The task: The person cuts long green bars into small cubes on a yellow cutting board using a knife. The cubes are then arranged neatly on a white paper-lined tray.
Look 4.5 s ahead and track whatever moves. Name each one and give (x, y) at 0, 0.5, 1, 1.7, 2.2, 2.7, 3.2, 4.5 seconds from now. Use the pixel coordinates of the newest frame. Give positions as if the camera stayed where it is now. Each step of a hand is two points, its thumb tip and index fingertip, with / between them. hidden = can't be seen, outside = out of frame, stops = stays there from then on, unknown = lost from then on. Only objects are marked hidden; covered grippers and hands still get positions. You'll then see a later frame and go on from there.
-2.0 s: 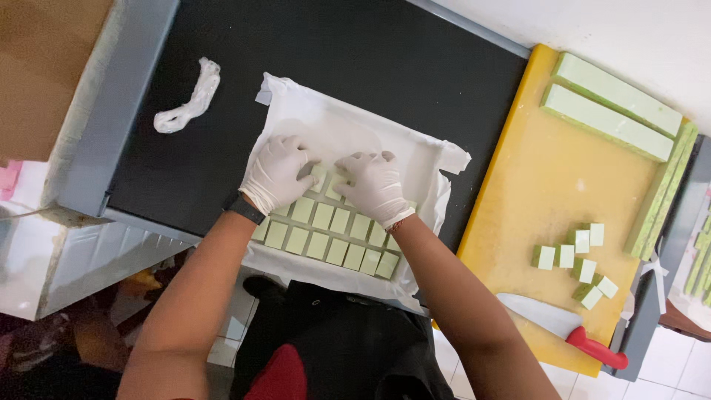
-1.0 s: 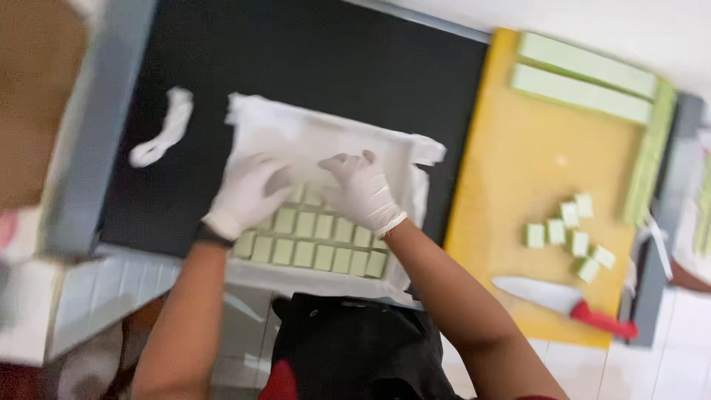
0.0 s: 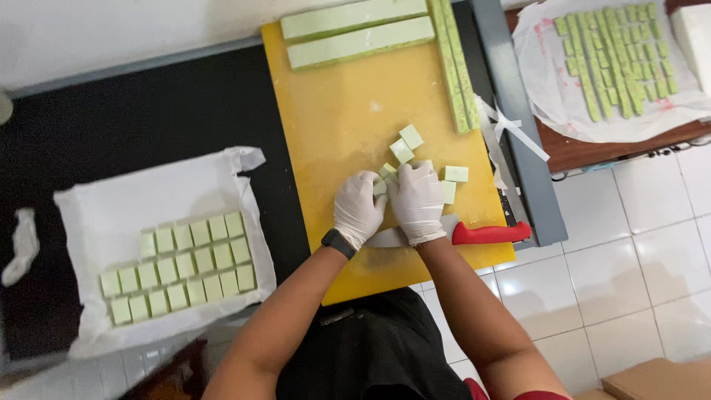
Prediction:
pale green cube: (378, 187) (198, 220) (108, 245) (120, 250) (111, 253) (99, 253) (107, 253) (107, 255)
pale green cube: (389, 173) (367, 180) (114, 224) (131, 247) (140, 248) (127, 247) stops
left hand: (384, 200)/(378, 180) (212, 219)/(200, 208) (110, 248)/(105, 239) (113, 254)/(108, 236) (108, 257)/(100, 237) (101, 261)/(83, 225) (107, 256)/(96, 248) (458, 216)/(447, 186)
right hand: (394, 184)/(406, 180) (366, 185)/(376, 165) (113, 238)/(114, 212) (129, 254)/(127, 237) (140, 253)/(134, 227) (132, 249)/(119, 223) (137, 254)/(129, 224) (459, 185)/(465, 160)

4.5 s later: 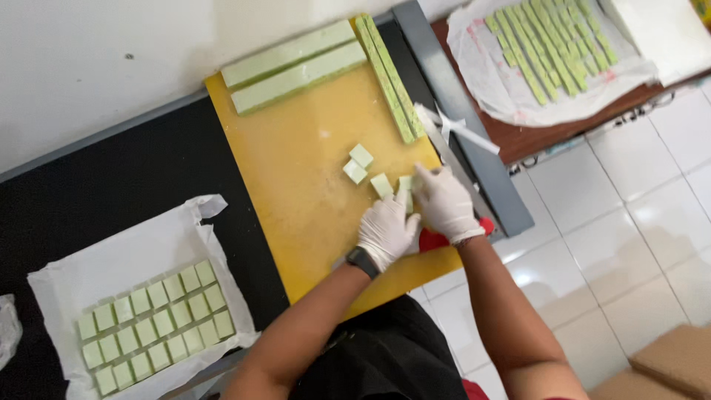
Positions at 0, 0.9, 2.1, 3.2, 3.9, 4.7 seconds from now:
pale green cube: (122, 309) (122, 309) (122, 309) (98, 310) (69, 320) (69, 320)
pale green cube: (104, 317) (104, 317) (104, 317) hidden (76, 323) (39, 330)
pale green cube: (405, 202) (348, 221) (336, 222) stops
pale green cube: (408, 183) (415, 187) (393, 187) stops
left hand: (419, 219)/(404, 192) (359, 235)/(334, 212) (137, 329)/(115, 311) (109, 316)/(106, 309) (94, 332)/(85, 318) (76, 356)/(75, 358)
right hand: (416, 188)/(417, 163) (414, 194)/(421, 179) (297, 266)/(291, 257) (303, 264)/(297, 258) stops

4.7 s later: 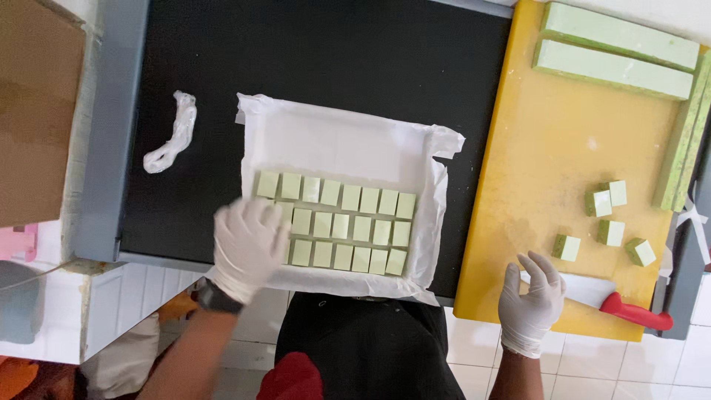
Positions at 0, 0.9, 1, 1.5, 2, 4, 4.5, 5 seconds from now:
left hand: (284, 221)/(275, 219) (284, 251)/(274, 216) (285, 252)/(274, 217) (331, 236)/(308, 196) (316, 228)/(293, 190) (346, 240)/(321, 201) (336, 240)/(311, 202) (345, 221)/(323, 195)
right hand: (517, 263)/(520, 258) (498, 252)/(500, 245) (490, 245)/(491, 238) (331, 194)/(329, 183) (321, 188)/(321, 182) unknown

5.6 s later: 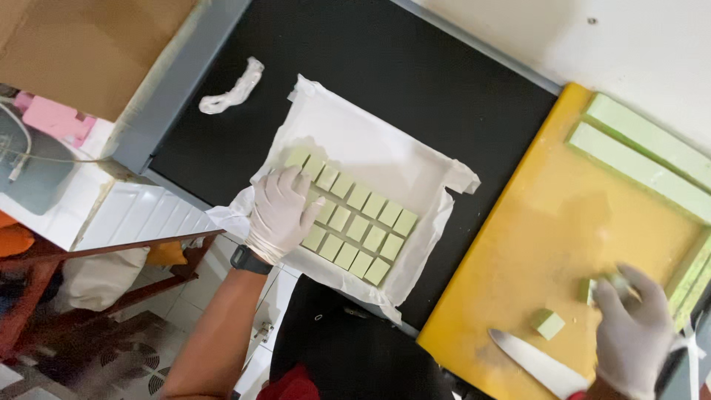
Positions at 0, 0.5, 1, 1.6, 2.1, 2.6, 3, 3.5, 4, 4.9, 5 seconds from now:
pale green cube: (548, 324) (548, 324) (548, 324) (548, 324) (548, 324) (548, 324) (548, 324) (547, 316) (480, 269) (399, 172) (400, 172)
pale green cube: (618, 286) (438, 208) (439, 225) (421, 181) (429, 194) (435, 181) (425, 190) (425, 193) stops
left hand: (321, 199)/(306, 178) (315, 220)/(306, 193) (291, 234)/(287, 208) (354, 230)/(354, 204) (411, 229)/(415, 201) (426, 190)/(441, 173) (422, 189)/(426, 183) (424, 199)/(431, 186) (465, 275)/(487, 234) (394, 167)/(399, 166) (395, 166)/(393, 165)
right hand: (604, 286)/(625, 270) (421, 220)/(429, 199) (424, 234)/(431, 214) (419, 182)/(426, 172) (434, 193)/(441, 187) (537, 285)/(543, 278) (554, 328)/(578, 319) (541, 319)/(558, 315) (478, 278)/(509, 266) (583, 293)/(612, 289) (583, 288)/(611, 288)

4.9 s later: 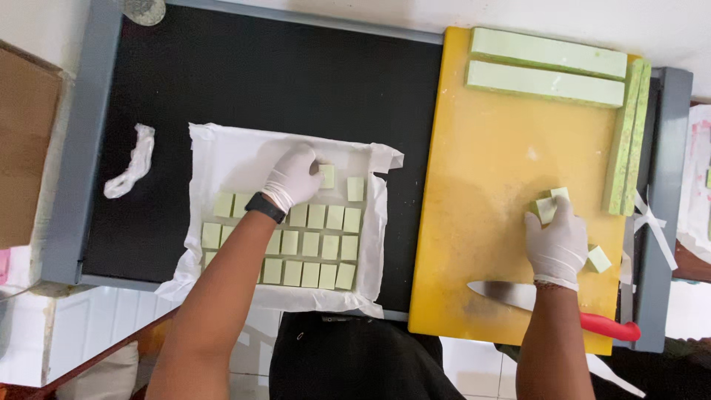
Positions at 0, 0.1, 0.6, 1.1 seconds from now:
pale green cube: (544, 209) (545, 209) (525, 221) (504, 235)
left hand: (318, 173)/(323, 169) (319, 172)/(318, 171) (345, 199)/(338, 196) (356, 315)/(341, 284)
right hand: (532, 217)/(555, 202) (531, 212)/(554, 201) (532, 216)/(537, 206) (484, 245)/(503, 225)

